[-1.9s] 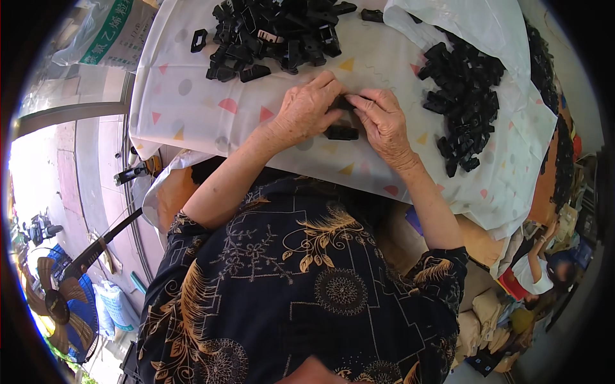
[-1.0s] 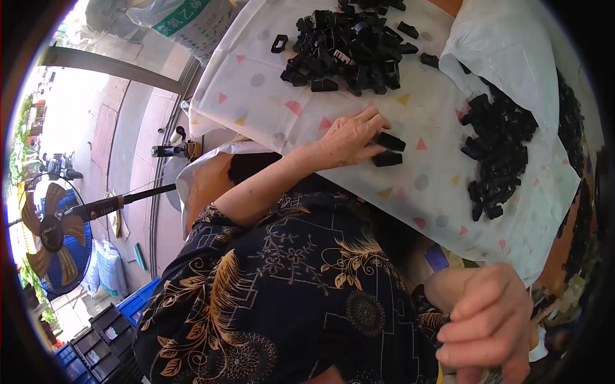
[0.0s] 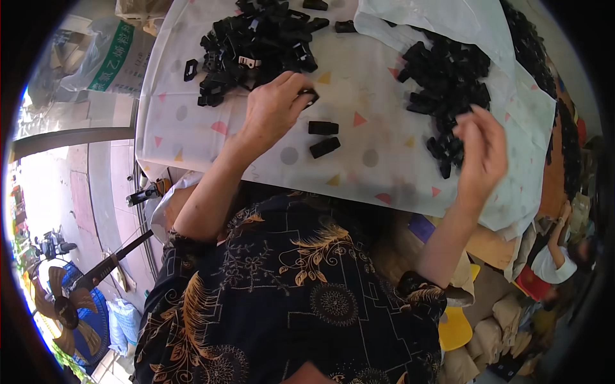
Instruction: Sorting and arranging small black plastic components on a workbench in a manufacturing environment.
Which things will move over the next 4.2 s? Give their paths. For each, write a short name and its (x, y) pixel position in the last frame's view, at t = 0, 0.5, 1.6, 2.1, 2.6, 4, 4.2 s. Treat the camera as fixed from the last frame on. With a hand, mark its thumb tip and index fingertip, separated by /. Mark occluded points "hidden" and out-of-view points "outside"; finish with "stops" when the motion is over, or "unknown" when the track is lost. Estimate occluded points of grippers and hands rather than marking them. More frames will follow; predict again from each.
black plastic buckle frame: (308, 96) (355, 108) (349, 115) (342, 114) (353, 121) stops
black plastic buckle frame: hidden hidden hidden hidden (294, 105) (367, 92) (360, 94)
black plastic insert: hidden (417, 103) (372, 109) (356, 112) hidden hidden hidden
black plastic insert: hidden hidden hidden hidden hidden (403, 90) (382, 84)
left hand: (309, 97)/(307, 88) (343, 106)/(344, 89) (339, 119)/(342, 102) (342, 118)/(345, 103) (305, 81)/(306, 65) (350, 97)/(359, 97) (350, 97)/(354, 80)
right hand: (470, 125)/(470, 108) (424, 113)/(422, 106) (376, 117)/(374, 100) (372, 125)/(362, 105) (410, 101)/(414, 78) (404, 100)/(405, 85) (386, 93)/(385, 78)

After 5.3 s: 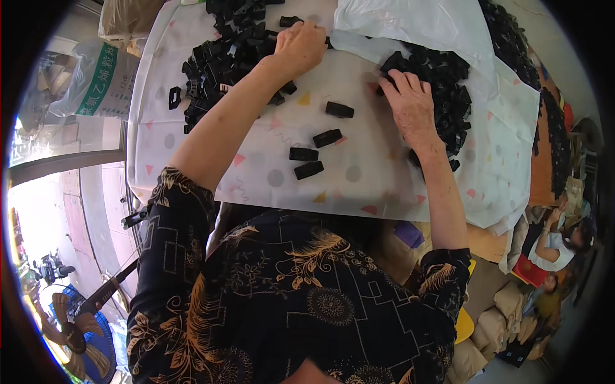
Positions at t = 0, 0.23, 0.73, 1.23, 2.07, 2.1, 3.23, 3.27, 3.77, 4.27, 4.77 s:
black plastic buckle frame: (327, 41) (338, 52) (344, 80) (340, 85) (341, 135) stops
black plastic buckle frame: hidden hidden hidden hidden hidden hidden (347, 107) (347, 106) (347, 109) (340, 108) (346, 123)
black plastic insert: (383, 88) (381, 88) (373, 87) (352, 82) hidden hidden hidden hidden hidden hidden hidden
black plastic insert: hidden hidden hidden hidden (405, 104) (405, 103) (377, 104) (376, 103) (377, 101) (350, 109) hidden
left hand: (320, 46)/(317, 37) (328, 55)/(330, 46) (334, 80)/(338, 70) (335, 92)/(335, 76) (330, 128)/(339, 114) (327, 126)/(337, 112) (338, 108)/(341, 93) (337, 108)/(340, 94) (334, 115)/(338, 100) (333, 116)/(337, 100) (293, 81)/(304, 71)
right hand: (395, 93)/(385, 77) (392, 97)/(380, 83) (381, 99)/(373, 86) (363, 88)/(355, 75) (410, 115)/(405, 96) (411, 116)/(407, 99) (379, 106)/(378, 86) (378, 107)/(376, 87) (379, 109)/(377, 93) (359, 118)/(350, 104) (431, 119)/(430, 104)

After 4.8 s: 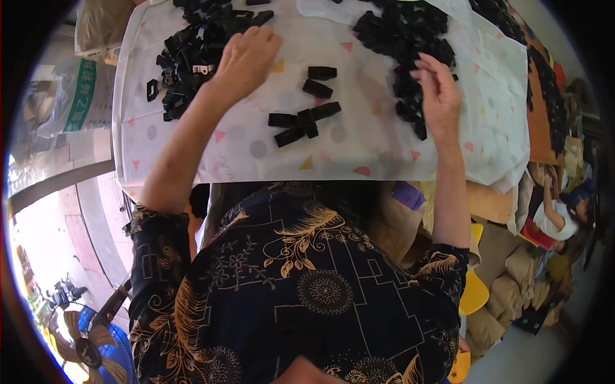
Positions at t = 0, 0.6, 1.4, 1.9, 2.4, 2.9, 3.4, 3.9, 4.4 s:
black plastic buckle frame: hidden (319, 38) (329, 63) (330, 66) (328, 65) (329, 65) (328, 63) (335, 53) hidden
black plastic insert: hidden hidden hidden (369, 79) (339, 61) (337, 61) hidden hidden hidden
left hand: (267, 58)/(276, 47) (329, 46)/(321, 30) (325, 72)/(323, 58) (326, 76)/(322, 58) (325, 76)/(324, 60) (324, 77)/(324, 60) (320, 71)/(320, 47) (325, 112)/(323, 85) (307, 76)/(301, 66)
right hand: (416, 75)/(412, 60) (387, 100)/(384, 84) (391, 106)/(386, 96) (382, 95)/(372, 70) (347, 70)/(343, 55) (343, 69)/(339, 57) (345, 72)/(333, 58) (343, 84)/(325, 49) (315, 83)/(304, 60)

